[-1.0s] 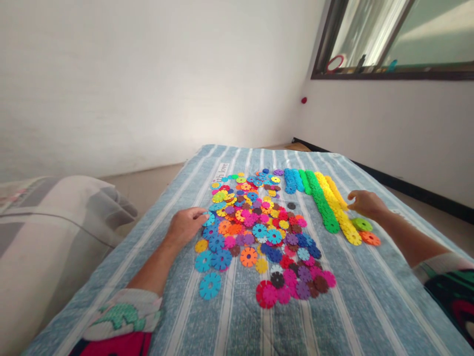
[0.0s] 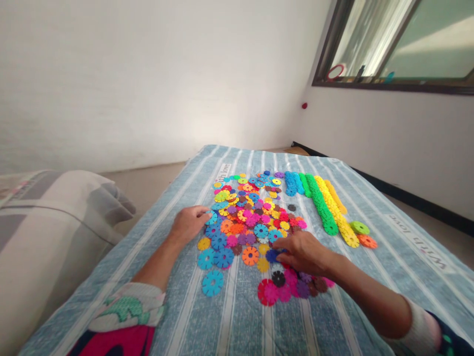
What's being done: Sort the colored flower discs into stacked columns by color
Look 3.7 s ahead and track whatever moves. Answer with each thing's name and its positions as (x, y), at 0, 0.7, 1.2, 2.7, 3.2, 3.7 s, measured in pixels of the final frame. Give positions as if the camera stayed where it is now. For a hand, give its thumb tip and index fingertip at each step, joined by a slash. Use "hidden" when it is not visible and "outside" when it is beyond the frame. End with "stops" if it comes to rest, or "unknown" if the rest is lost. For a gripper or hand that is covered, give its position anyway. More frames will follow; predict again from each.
small yellow flower disc: (263, 265) (263, 265) (263, 265) (344, 204) stops
small yellow flower disc: (264, 249) (264, 248) (264, 241) (344, 203) (344, 208) hidden
right hand: (280, 256)/(280, 256) (270, 250)/(265, 248) (268, 250)/(261, 248) (348, 206)/(344, 204) (347, 212)/(342, 208) (344, 207)/(343, 206)

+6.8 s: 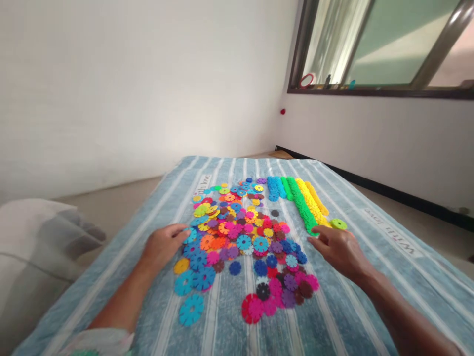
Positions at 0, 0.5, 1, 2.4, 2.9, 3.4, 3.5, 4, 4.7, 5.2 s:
orange flower disc: hidden hidden (227, 258) (353, 229) (347, 236) (342, 242) stops
right hand: (310, 238)/(309, 235) (231, 267)/(235, 257) (237, 260)/(238, 255) (355, 225)/(359, 232) unknown

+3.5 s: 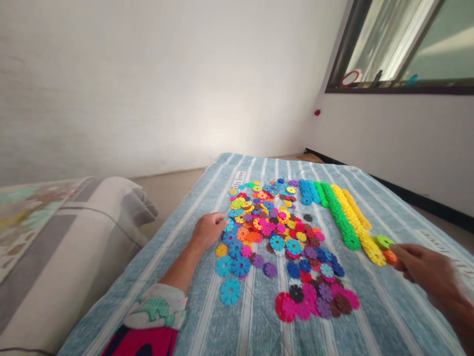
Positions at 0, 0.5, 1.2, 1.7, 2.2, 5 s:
orange flower disc: hidden hidden (272, 232) (271, 236) (269, 251) (391, 247)
right hand: (386, 248)/(387, 252) (258, 241)/(253, 237) (276, 228)/(271, 228) (269, 238)/(268, 238) (265, 258)/(264, 245) (387, 251)/(391, 245)

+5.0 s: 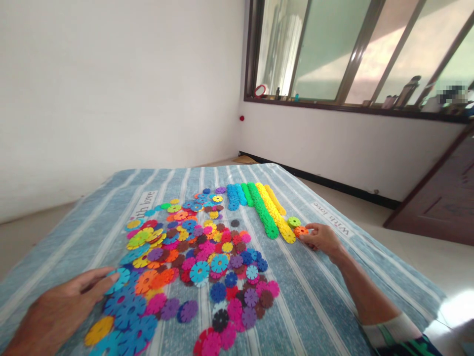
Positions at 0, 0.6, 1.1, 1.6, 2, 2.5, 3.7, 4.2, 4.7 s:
orange flower disc: (146, 282) (146, 282) (146, 282) (146, 282) (146, 296) (147, 303) (303, 232) (302, 232) (306, 237)
right hand: (299, 236)/(302, 229) (300, 236)/(301, 231) (294, 237)/(297, 234) (182, 299)/(184, 301) (146, 296)/(155, 287) (151, 302)/(155, 295) (308, 227)/(315, 234) (307, 229)/(310, 236) (315, 232)/(318, 235)

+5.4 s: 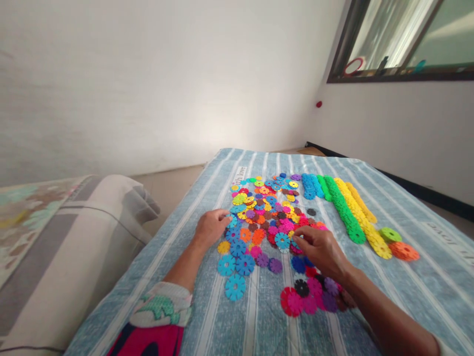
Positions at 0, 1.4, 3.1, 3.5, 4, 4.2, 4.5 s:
light blue flower disc: (282, 240) (268, 262) (270, 255) stops
right hand: (295, 238)/(294, 244) (272, 247)/(275, 252) (302, 227)/(306, 238) (303, 221)/(303, 231) (300, 228)/(306, 237) (301, 225)/(302, 236) (300, 225)/(302, 237)

